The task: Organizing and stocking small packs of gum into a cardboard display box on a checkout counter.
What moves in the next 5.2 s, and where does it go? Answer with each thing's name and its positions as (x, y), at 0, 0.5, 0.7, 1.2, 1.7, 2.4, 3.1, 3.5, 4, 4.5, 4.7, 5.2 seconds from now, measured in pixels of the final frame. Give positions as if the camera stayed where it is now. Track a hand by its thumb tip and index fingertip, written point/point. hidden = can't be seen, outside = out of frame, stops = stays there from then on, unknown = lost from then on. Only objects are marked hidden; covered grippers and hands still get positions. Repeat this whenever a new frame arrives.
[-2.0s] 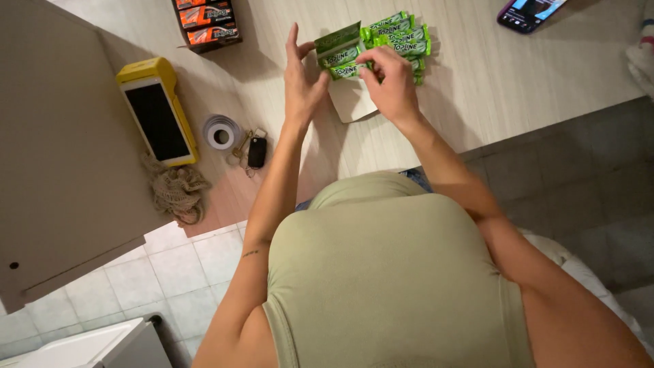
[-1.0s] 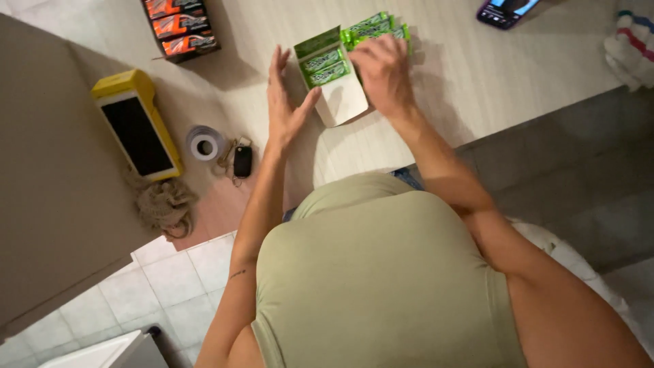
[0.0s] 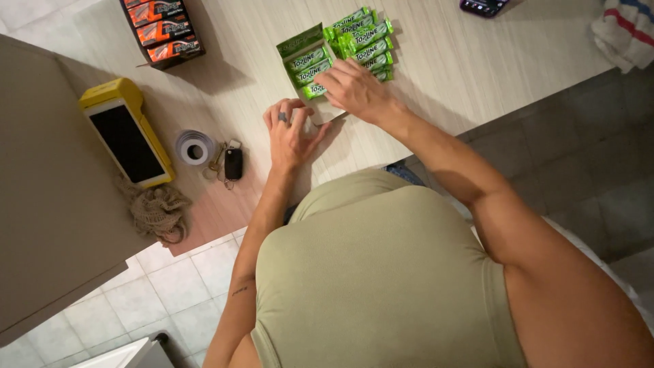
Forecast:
green Topline gum pack: hidden hidden hidden (369, 35) (376, 30) (328, 102) (327, 99) stops
left hand: (330, 121)/(310, 114) (331, 119)/(309, 119) (332, 119)/(309, 120) (338, 123)/(314, 82) (338, 121)/(316, 86) (336, 122)/(318, 90) (335, 123)/(319, 92) (333, 122)/(321, 105) stops
right hand: (329, 90)/(317, 81) (325, 86)/(325, 91) (324, 83)/(324, 90) (371, 49)/(362, 27) (378, 44)/(364, 22) (336, 98)/(324, 98) (326, 97)/(331, 102) (328, 98)/(332, 103) (364, 62)/(357, 37) (371, 59)/(365, 44) (370, 53)/(371, 55) (384, 60)/(365, 54)

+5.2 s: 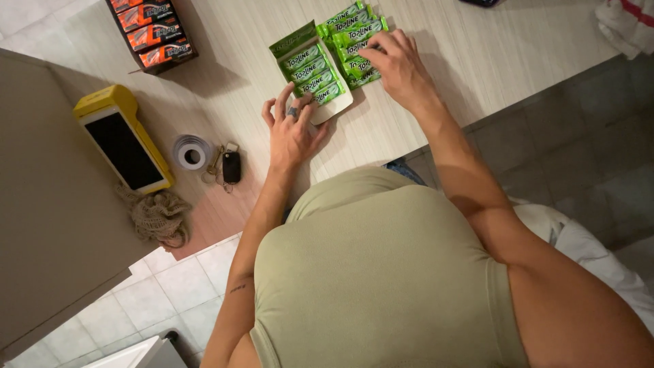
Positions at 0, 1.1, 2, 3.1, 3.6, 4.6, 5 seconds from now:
green Topline gum pack: (363, 47) (327, 109) (330, 109) (330, 109) hidden hidden hidden
green Topline gum pack: hidden (360, 31) (357, 35) (323, 94) (329, 108) stops
left hand: (329, 120)/(315, 105) (331, 117)/(316, 103) (331, 120)/(317, 104) (336, 121)/(290, 85) (327, 113)/(311, 126) (328, 117)/(324, 115) (329, 117)/(323, 115)
right hand: (381, 57)/(361, 51) (329, 106)/(324, 100) (364, 64)/(357, 32) (326, 94)/(321, 92) (327, 110)/(326, 105) (346, 51)/(347, 48) (364, 44)/(361, 28)

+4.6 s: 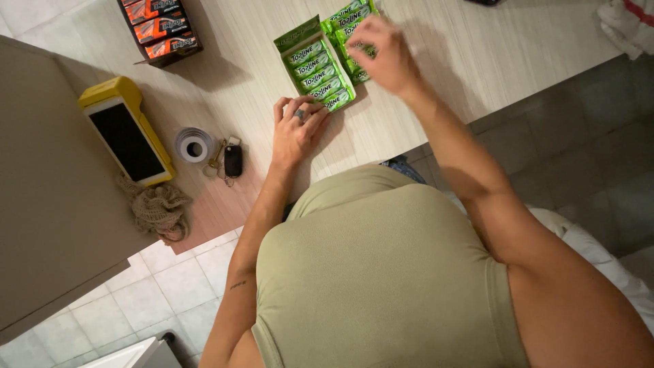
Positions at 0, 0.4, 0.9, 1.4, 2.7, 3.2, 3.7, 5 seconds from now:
green Topline gum pack: (358, 31) (359, 33) (320, 73) (324, 89) stops
green Topline gum pack: hidden hidden hidden hidden (357, 48) (318, 77) stops
left hand: (329, 113)/(326, 110) (330, 112)/(324, 110) (329, 112)/(323, 111) (328, 112)/(323, 107) (326, 116)/(324, 99) (327, 112)/(325, 99) (323, 112)/(325, 99) (325, 117)/(324, 92)
right hand: (348, 48)/(349, 45) (366, 41)/(363, 26) (333, 72)/(330, 65) (327, 82)/(327, 80) (351, 54)/(356, 47) (315, 70)/(316, 71) (318, 84)/(314, 75) (353, 29)/(350, 8)

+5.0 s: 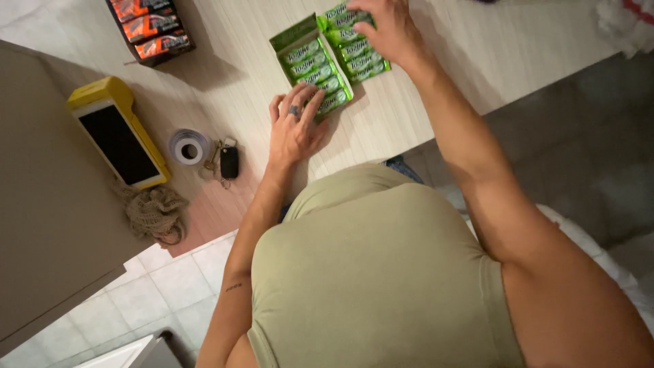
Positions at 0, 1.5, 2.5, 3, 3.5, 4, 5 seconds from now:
green Topline gum pack: (348, 18) (308, 66) stops
green Topline gum pack: hidden (341, 13) (341, 13) (339, 16) (338, 19) (302, 34) (298, 56)
left hand: (323, 117)/(322, 92) (330, 116)/(304, 78) (329, 118)/(303, 79) (329, 117)/(306, 77) (329, 119)/(305, 78) (328, 118)/(304, 78) (326, 117)/(313, 83)
right hand: (350, 27)/(347, 5) (324, 55)/(306, 54) (326, 57)/(305, 48) unknown

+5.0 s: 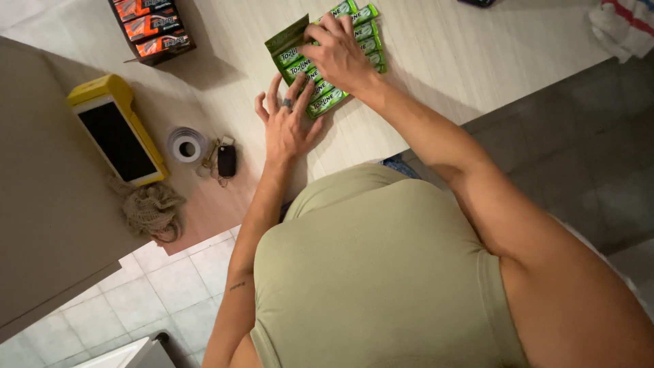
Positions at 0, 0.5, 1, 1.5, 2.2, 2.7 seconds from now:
green Topline gum pack: hidden hidden (364, 65) (365, 65) (322, 96) (324, 94)
left hand: (323, 116)/(311, 82) (325, 115)/(310, 83) (317, 105)/(301, 86) (316, 106)/(305, 92) (317, 106)/(310, 105) (318, 105)/(317, 99)
right hand: (309, 50)/(298, 49) (323, 42)/(319, 33) (374, 74)/(371, 59) (371, 71)/(373, 57) (333, 93)/(322, 90) (369, 81)/(364, 60)

